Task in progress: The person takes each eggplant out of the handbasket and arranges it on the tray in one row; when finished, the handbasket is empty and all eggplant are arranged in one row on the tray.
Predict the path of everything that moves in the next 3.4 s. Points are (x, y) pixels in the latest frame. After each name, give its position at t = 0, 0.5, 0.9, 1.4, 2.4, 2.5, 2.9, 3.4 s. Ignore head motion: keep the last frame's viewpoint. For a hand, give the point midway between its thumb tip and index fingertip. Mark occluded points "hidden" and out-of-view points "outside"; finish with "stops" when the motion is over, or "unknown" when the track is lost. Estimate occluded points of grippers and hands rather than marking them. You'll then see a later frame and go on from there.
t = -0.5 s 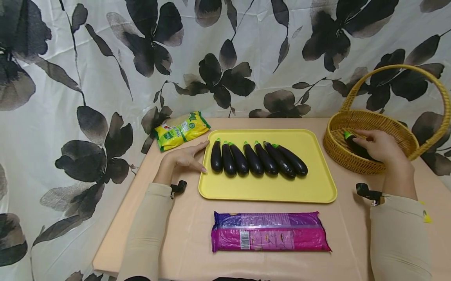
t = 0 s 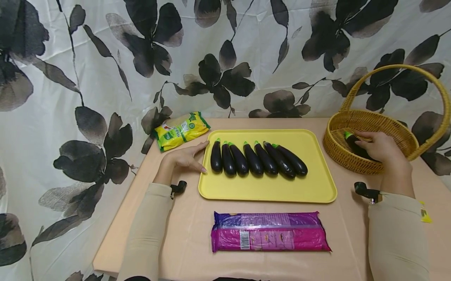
dark purple eggplant with green stem: (362, 147) (363, 148) (362, 146) (363, 143) (335, 131) (330, 131) (317, 138) (308, 152)
right hand: (357, 136) (357, 142) (357, 142) (358, 136) (332, 123) (327, 125) (313, 132) (300, 146)

